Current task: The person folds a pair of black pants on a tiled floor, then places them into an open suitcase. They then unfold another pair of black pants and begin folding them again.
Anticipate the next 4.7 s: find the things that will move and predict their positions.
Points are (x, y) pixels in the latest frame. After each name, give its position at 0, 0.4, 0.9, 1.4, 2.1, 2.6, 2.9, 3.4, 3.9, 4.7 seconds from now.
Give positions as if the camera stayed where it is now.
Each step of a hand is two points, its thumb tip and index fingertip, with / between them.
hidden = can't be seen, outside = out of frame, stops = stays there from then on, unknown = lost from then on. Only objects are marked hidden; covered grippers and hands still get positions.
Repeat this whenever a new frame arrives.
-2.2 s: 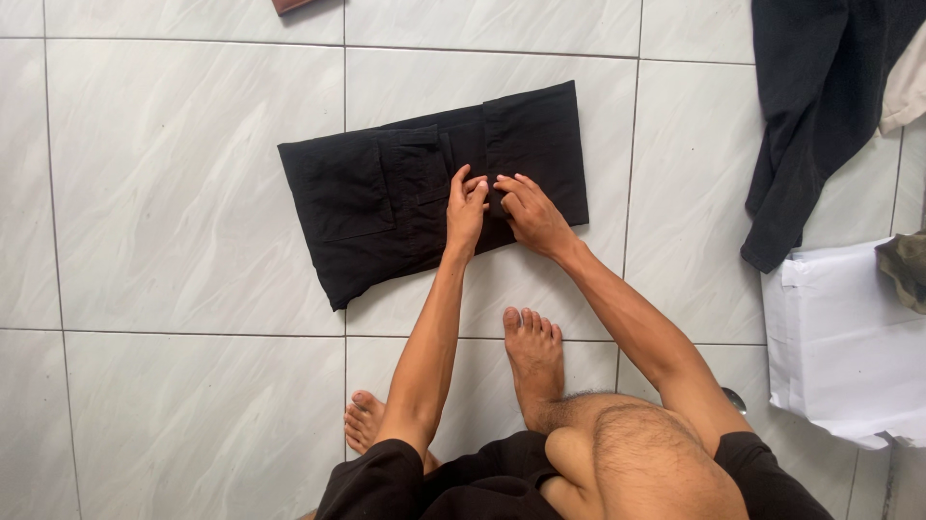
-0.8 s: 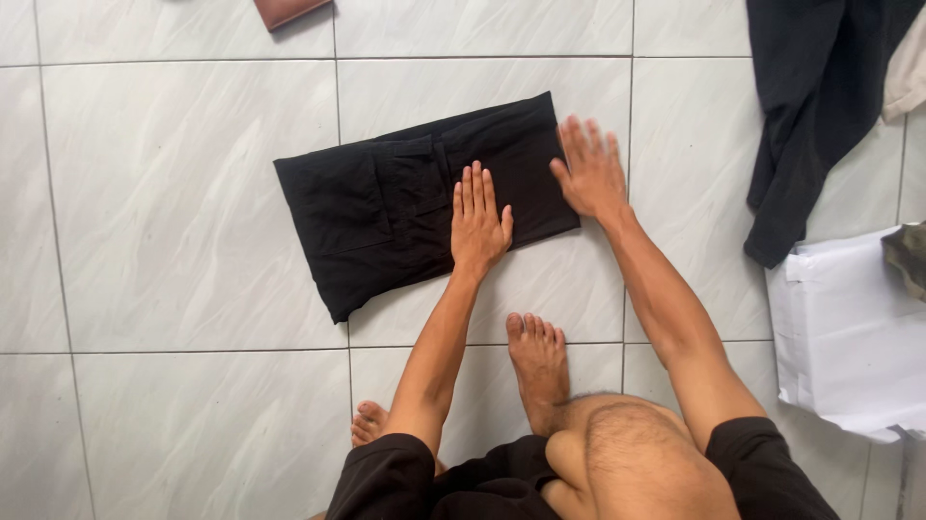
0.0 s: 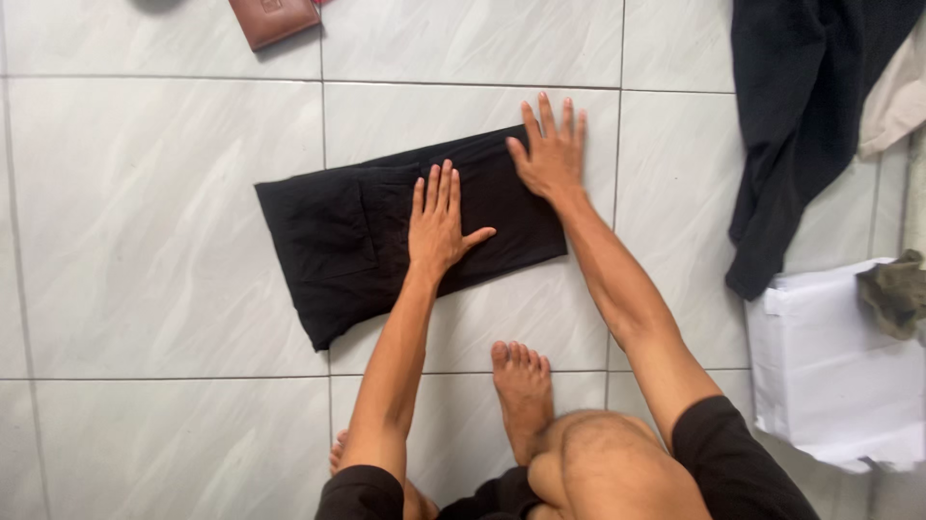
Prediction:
black cargo pants: (409, 231) (408, 229) (408, 224) (412, 228) (414, 227) (384, 218) (370, 249) (428, 267) (469, 240) (464, 239)
left hand: (496, 233)/(451, 168) (493, 228)/(444, 166) (492, 229)/(447, 164) (493, 230)/(451, 171) (416, 225)/(409, 178) (380, 264)/(396, 266) (386, 260)/(401, 245) (435, 197)/(419, 189) (416, 187)/(414, 186) (416, 190)/(396, 192)
right hand: (503, 146)/(515, 106) (459, 169)/(458, 129) (480, 200)/(465, 169) (484, 248)/(475, 210) (531, 224)/(554, 206) (393, 185)/(397, 171) (391, 246)/(384, 245) (455, 235)/(455, 235) (483, 187)/(462, 160) (469, 190)/(480, 153)

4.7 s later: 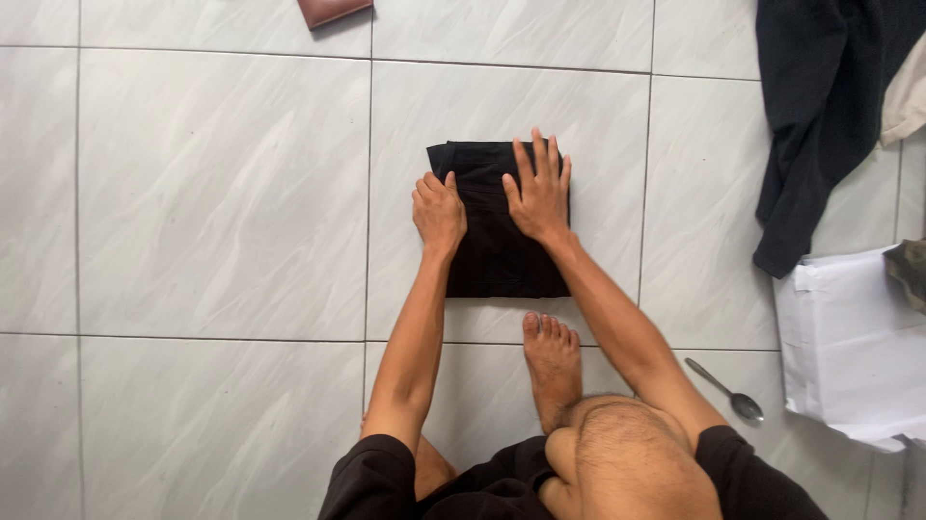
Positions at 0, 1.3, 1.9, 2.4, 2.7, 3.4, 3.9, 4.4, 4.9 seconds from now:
black cargo pants: (499, 221) (691, 344) outside outside hidden hidden hidden hidden outside
left hand: (451, 172)/(430, 174) (537, 217)/(609, 205) outside unknown
right hand: (505, 171)/(517, 134) outside/(790, 162) outside unknown

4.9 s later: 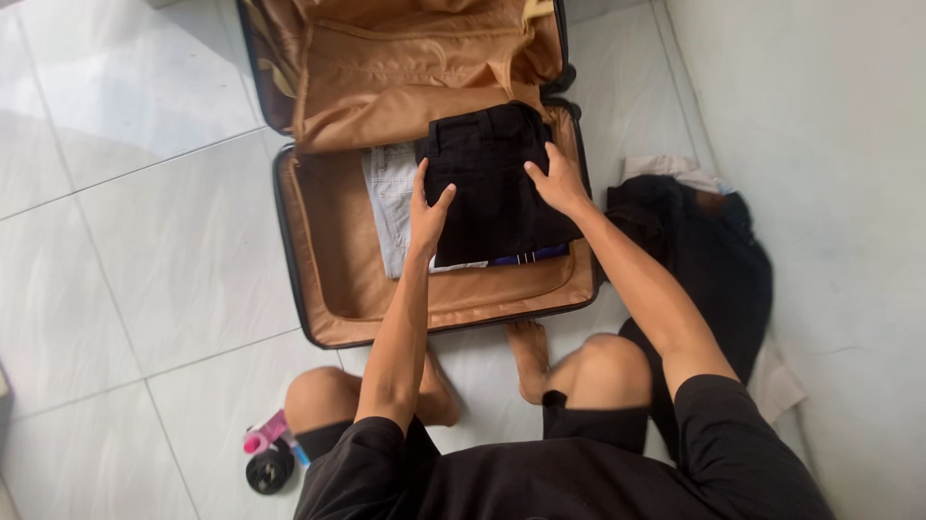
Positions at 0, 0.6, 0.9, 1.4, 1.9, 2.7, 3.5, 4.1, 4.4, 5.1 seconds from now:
black cargo pants: (495, 185) (511, 162) (523, 159) (525, 163) (519, 159) (508, 164) (509, 152) (521, 145) (539, 148) (539, 148)
left hand: (450, 188)/(425, 159) (477, 170)/(462, 145) (491, 164)/(478, 139) (485, 167)/(477, 147) (487, 166)/(472, 139) (500, 170)/(485, 144) (505, 173)/(494, 142) (518, 180)/(508, 149) (531, 181)/(517, 147) (656, 265)/(677, 242)
right hand: (526, 164)/(546, 141) (555, 163)/(564, 127) (571, 165)/(578, 124) (563, 171)/(574, 140) (567, 197)/(558, 163) (523, 165)/(532, 138) (514, 184)/(541, 154) (538, 202)/(555, 180) (561, 209)/(565, 195) (693, 254)/(703, 250)

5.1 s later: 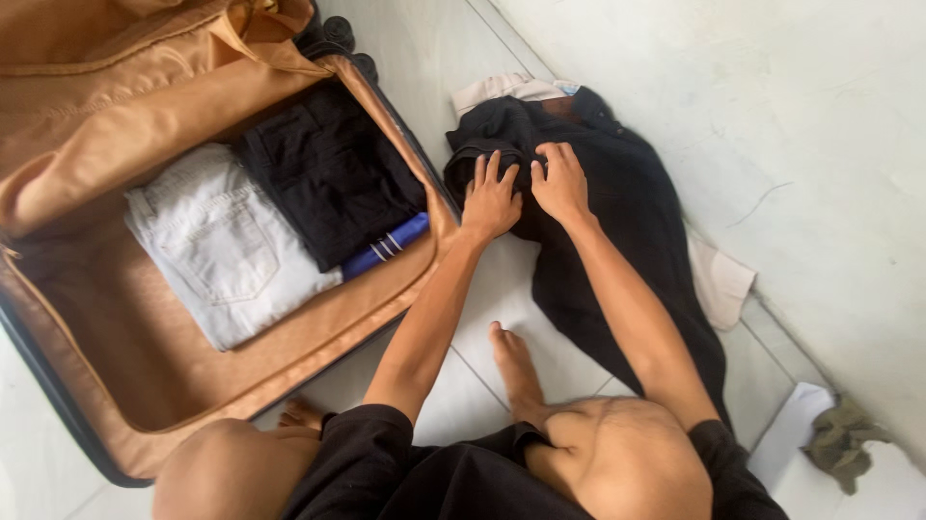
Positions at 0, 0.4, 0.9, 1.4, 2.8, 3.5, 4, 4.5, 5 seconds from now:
black jeans with brown patch: (622, 238) (641, 222) (698, 161) (404, 345) outside outside outside outside outside
left hand: (517, 193)/(517, 159) (498, 197)/(508, 157) (484, 120)/(473, 130) (267, 241)/(268, 205) outside outside outside outside outside
right hand: (534, 161)/(540, 150) (564, 126)/(563, 129) (715, 58)/(687, 78) (506, 259)/(479, 263) (336, 352)/(322, 313) (107, 519)/(100, 506) outside outside (339, 409)/(333, 366)

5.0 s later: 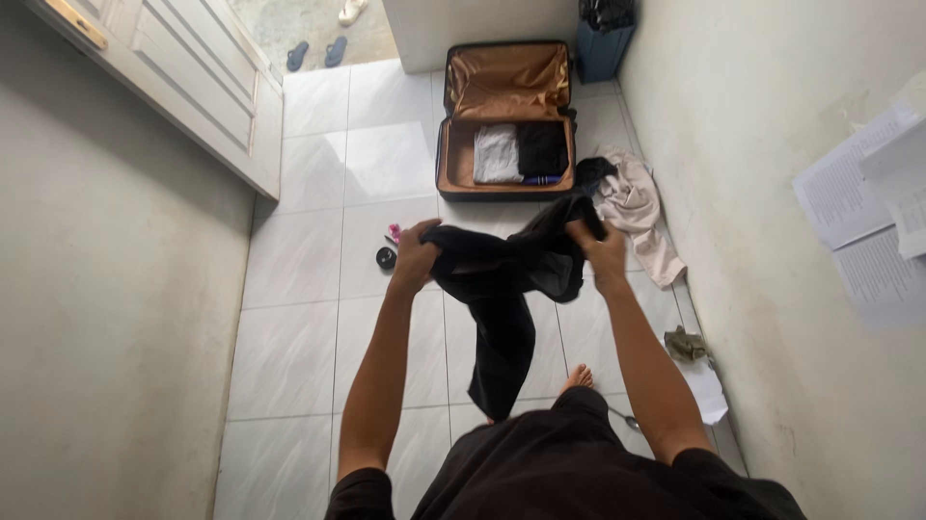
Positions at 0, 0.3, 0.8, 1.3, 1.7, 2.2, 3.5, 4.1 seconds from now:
black jeans with brown patch: (503, 282) (489, 277) (490, 281) (499, 257) (520, 313) (510, 279) (526, 241) (477, 242)
left hand: (435, 250)/(443, 224) (430, 249)/(441, 225) (393, 275)/(391, 262) (397, 252)/(396, 243) (534, 267)/(519, 213) (441, 228)/(437, 211) (461, 283)/(453, 267) (415, 202)/(419, 188)
right hand: (575, 228)/(581, 221) (589, 229)/(598, 221) (554, 234)/(562, 223) (563, 199)/(565, 188) (546, 212)/(551, 202) (584, 252)/(576, 242) (587, 183)/(580, 149) (584, 181)/(580, 162)

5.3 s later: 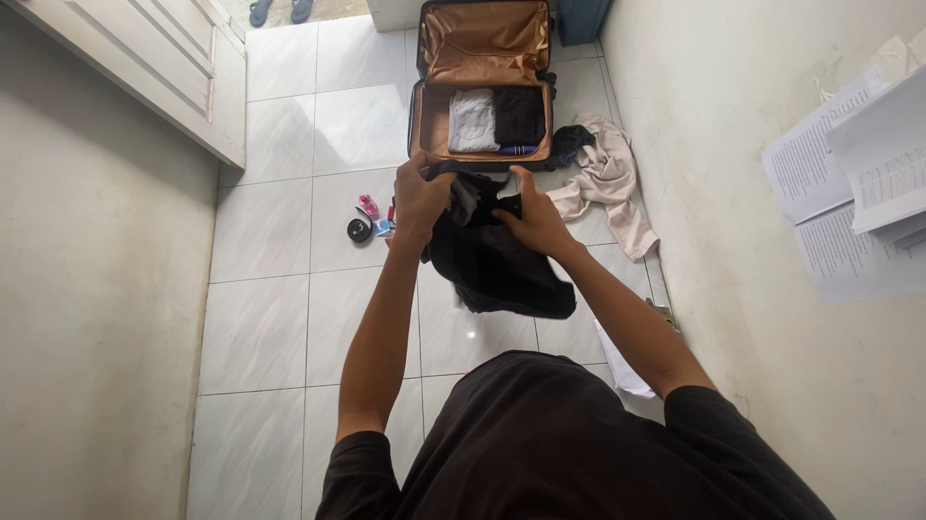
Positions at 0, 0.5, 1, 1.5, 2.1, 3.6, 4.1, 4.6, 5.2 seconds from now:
black jeans with brown patch: (492, 253) (491, 281) (505, 296) (481, 293) (501, 200) (425, 218) (385, 205) (393, 205) (394, 218)
left hand: (451, 169)/(447, 171) (493, 221)/(456, 165) (484, 201)/(499, 195) (471, 203)/(474, 205) (457, 256)/(441, 251) (375, 134)/(384, 116) (258, 179)/(239, 160) (293, 169)/(269, 144) (251, 185)/(263, 182)
right hand: (496, 217)/(509, 172) (512, 218)/(517, 202) (533, 237)/(535, 226) (476, 257)/(488, 197) (531, 119)/(527, 117) (502, 238)/(499, 226) (528, 129)/(530, 134) (507, 165)/(487, 153) (498, 141)/(484, 118)

